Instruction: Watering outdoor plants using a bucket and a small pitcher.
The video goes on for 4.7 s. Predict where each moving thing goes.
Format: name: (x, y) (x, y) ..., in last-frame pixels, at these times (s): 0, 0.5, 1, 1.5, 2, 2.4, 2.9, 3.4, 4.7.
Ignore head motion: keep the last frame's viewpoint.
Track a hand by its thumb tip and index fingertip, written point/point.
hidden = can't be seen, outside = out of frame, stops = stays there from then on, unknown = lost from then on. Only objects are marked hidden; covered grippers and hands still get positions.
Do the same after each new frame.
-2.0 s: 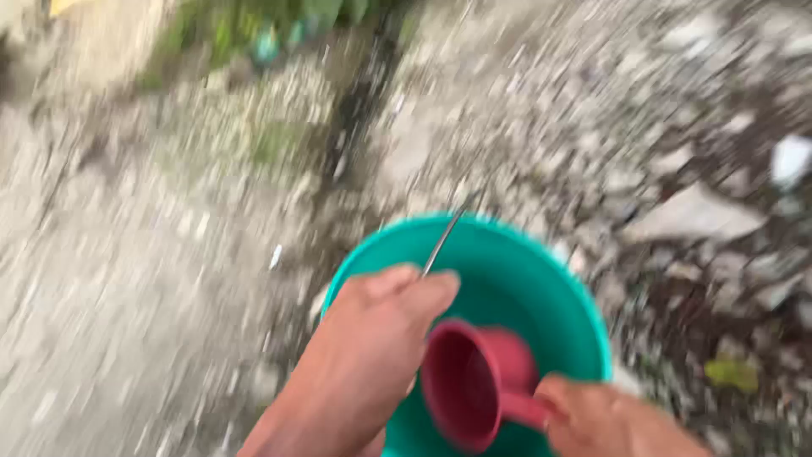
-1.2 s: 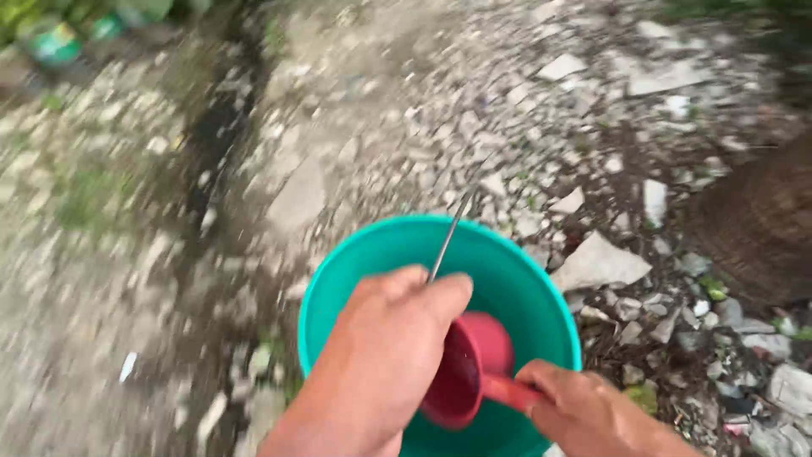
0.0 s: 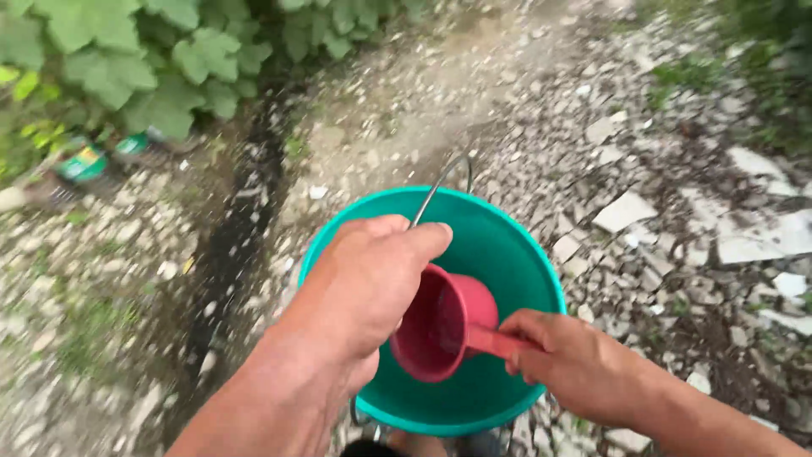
teal plastic bucket: (433, 311) (472, 75) outside outside outside outside outside outside outside
small red plastic pitcher: (444, 321) (491, 117) (494, 35) outside outside outside outside outside outside
left hand: (436, 224)/(437, 239) (492, 35)/(492, 55) outside outside outside outside outside outside outside
right hand: (506, 350)/(500, 350) (528, 128)/(530, 142) (533, 38)/(525, 50) outside outside outside outside outside outside

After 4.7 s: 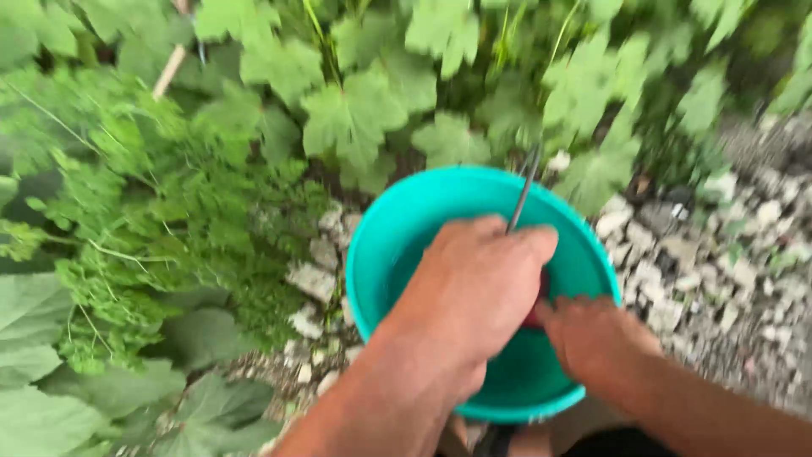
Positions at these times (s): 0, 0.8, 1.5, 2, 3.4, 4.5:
teal plastic bucket: (483, 294) (446, 218) (454, 195) (456, 176) (480, 165) (415, 179)
small red plastic pitcher: (534, 305) (488, 253) (449, 210) (523, 43) outside outside
left hand: (542, 235)/(538, 272) (481, 208)/(485, 202) (469, 141)/(481, 165) (460, 131)/(463, 155) (481, 129)/(482, 157) (434, 178)/(435, 185)
right hand: (558, 332)/(548, 315) (492, 274)/(484, 266) (521, 237)/(540, 245) (643, 88)/(663, 94) outside outside

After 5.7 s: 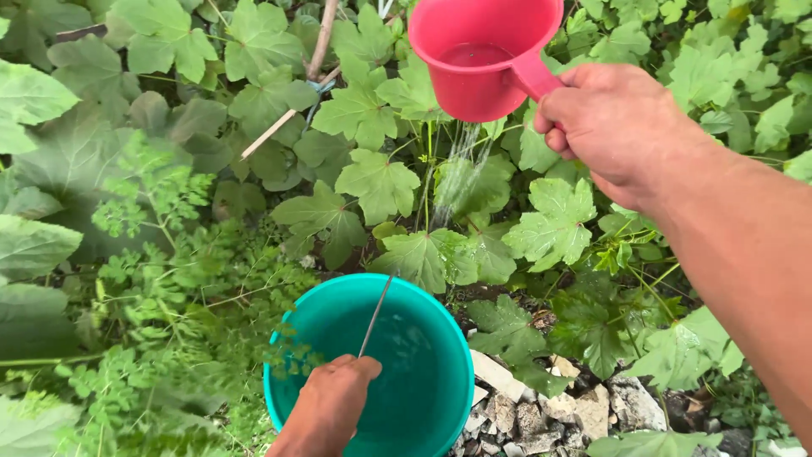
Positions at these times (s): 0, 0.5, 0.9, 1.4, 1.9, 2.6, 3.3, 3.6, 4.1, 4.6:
teal plastic bucket: (369, 371) (367, 379) (378, 388) (422, 399) (467, 421) (510, 434) (519, 443) (535, 453) outside outside
small red plastic pitcher: (483, 52) (581, 58) (637, 107) (710, 147) outside outside (773, 261) (629, 357) (648, 396) outside
left hand: (370, 363)/(363, 386) (368, 371)/(366, 388) (379, 371)/(383, 381) (423, 386)/(420, 388) (467, 405)/(463, 410) (514, 424)/(508, 433) (531, 436)/(523, 449) (546, 443)/outside outside outside
right hand: (542, 111)/(536, 112) (644, 108)/(640, 119) (699, 170)/(693, 178) (778, 227)/(765, 222) outside outside outside (747, 441)/(748, 451) outside outside

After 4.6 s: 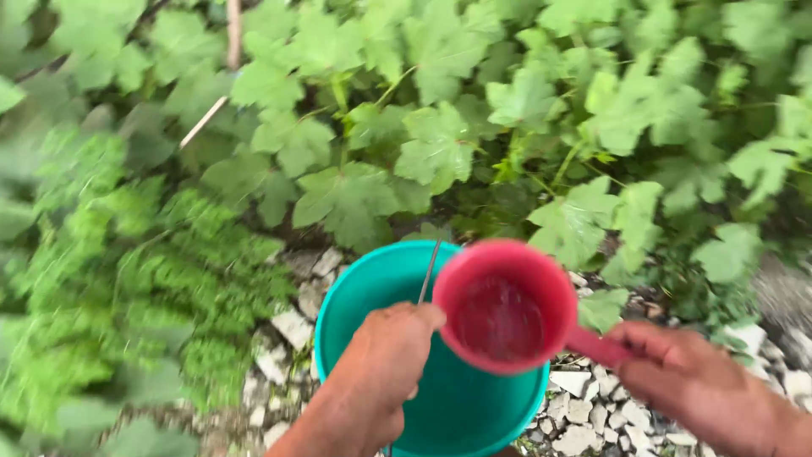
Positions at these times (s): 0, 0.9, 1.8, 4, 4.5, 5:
teal plastic bucket: (431, 352) (487, 389) (653, 348) (685, 290) (735, 286) (725, 301)
small red plastic pitcher: (504, 306) hidden (593, 274) hidden hidden outside
left hand: (435, 315)/(439, 336) (532, 400)/(528, 396) (668, 305)/(656, 308) (680, 276)/(665, 296) (750, 290)/(725, 306) (753, 327)/(747, 324)
right hand: (620, 374)/(617, 363) (559, 429)/(565, 421) (747, 324)/(715, 321) unknown

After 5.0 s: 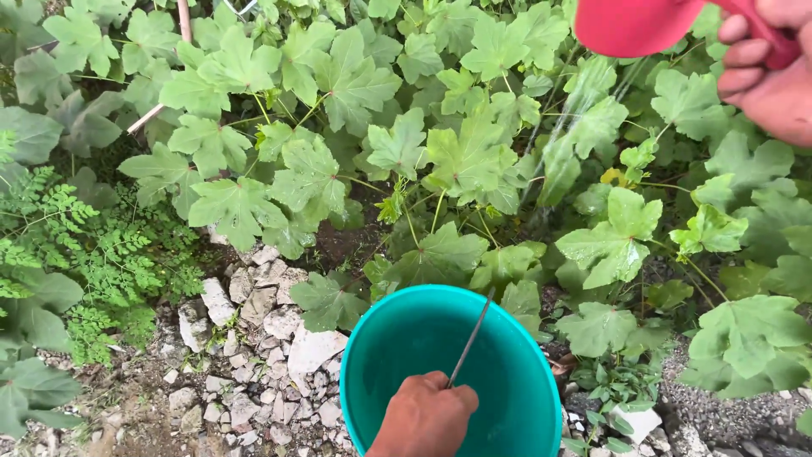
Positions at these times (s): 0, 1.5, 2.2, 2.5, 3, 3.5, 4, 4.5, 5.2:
teal plastic bucket: (450, 387) (417, 392) (352, 405) (342, 408) (346, 407) (335, 401) (333, 392) (318, 398) (317, 404)
small red plastic pitcher: (638, 13) hidden (530, 68) (551, 84) (567, 108) (416, 271) (380, 371) (410, 337) (358, 410)
left hand: (456, 419)/(459, 415) (417, 407)/(412, 415) (352, 408)/(352, 416) (339, 408)/(340, 420) (338, 425)/(340, 426) (331, 397)/(334, 412) (348, 391)/(357, 393) (339, 390)/(353, 396) (338, 394)/(350, 409)

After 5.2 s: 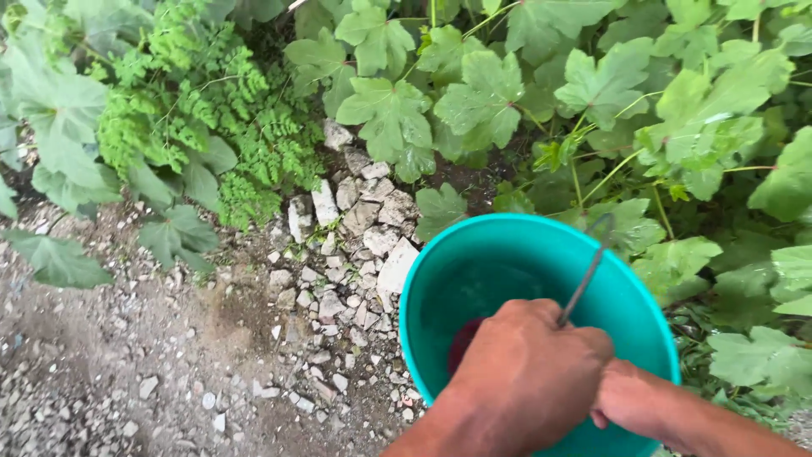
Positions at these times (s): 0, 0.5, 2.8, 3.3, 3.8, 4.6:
teal plastic bucket: (539, 345) (527, 339) (518, 324) (470, 283) (432, 283) (442, 303)
small red plastic pitcher: (472, 348) (577, 283) hidden hidden hidden outside
left hand: (588, 346)/(572, 362) (561, 326)/(552, 340) (504, 278)/(497, 302) (444, 226)/(427, 245) (409, 229)/(396, 248) (435, 269)/(434, 283)
right hand: (576, 390)/(583, 409) (710, 371)/(692, 361) unknown

